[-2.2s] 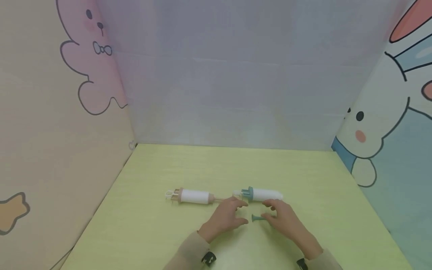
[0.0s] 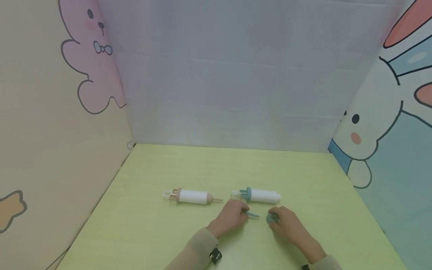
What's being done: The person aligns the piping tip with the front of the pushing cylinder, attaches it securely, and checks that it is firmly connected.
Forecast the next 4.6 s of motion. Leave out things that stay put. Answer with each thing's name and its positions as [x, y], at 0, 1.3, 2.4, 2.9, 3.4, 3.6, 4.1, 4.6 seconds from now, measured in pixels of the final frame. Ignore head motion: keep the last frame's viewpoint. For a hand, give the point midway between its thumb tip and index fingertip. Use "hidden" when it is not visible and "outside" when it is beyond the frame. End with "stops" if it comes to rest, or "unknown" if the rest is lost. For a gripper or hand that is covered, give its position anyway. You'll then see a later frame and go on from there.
teal piping tip: [252, 215] [245, 206] [246, 209] [248, 211] [251, 210] [254, 210] [255, 209] [257, 207]
teal coupler ring: [271, 219] [258, 208] [253, 209] [250, 210] [250, 210] [251, 209] stops
left hand: [246, 213] [241, 206] [245, 210] [247, 210] [247, 210] [247, 210] [249, 209] [249, 207]
right hand: [269, 219] [254, 209] [250, 210] [247, 212] [248, 211] [248, 210] stops

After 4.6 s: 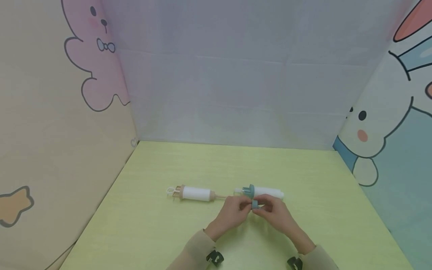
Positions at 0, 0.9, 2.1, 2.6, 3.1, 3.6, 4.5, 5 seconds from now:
teal piping tip: [261, 205] [265, 207] [273, 209] [276, 211] [278, 212] [283, 208] [282, 203] [278, 205]
teal coupler ring: [255, 204] [257, 204] [265, 206] [269, 208] [270, 208] [275, 204] [275, 200] [270, 202]
white and teal piping cylinder: [261, 192] [261, 192] [262, 192] [264, 194] [264, 195] [257, 190] [239, 196] [236, 200]
left hand: [253, 205] [254, 208] [261, 191] [262, 194] [262, 195] [254, 190] [239, 198] [237, 203]
right hand: [251, 206] [254, 205] [261, 207] [266, 209] [267, 210] [271, 206] [271, 201] [267, 204]

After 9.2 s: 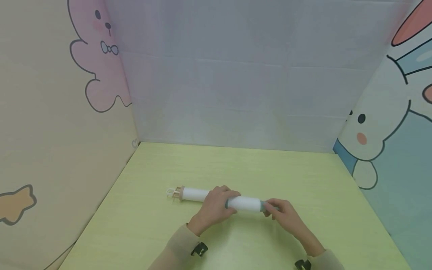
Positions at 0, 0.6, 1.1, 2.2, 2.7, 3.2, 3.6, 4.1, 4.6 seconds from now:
teal piping tip: [271, 207] [271, 206] [272, 208] [272, 208] [272, 209] [273, 210] [275, 210] [278, 207] [285, 202]
teal coupler ring: [263, 205] [262, 205] [262, 206] [262, 206] [263, 206] [264, 207] [266, 207] [270, 204] [276, 200]
white and teal piping cylinder: [236, 202] [235, 202] [235, 202] [235, 202] [236, 203] [237, 204] [239, 204] [243, 202] [252, 199]
left hand: [237, 203] [237, 203] [236, 204] [236, 203] [237, 204] [238, 205] [240, 205] [244, 202] [251, 199]
right hand: [262, 205] [264, 200] [262, 207] [262, 205] [261, 208] [260, 209] [262, 210] [266, 207] [272, 201]

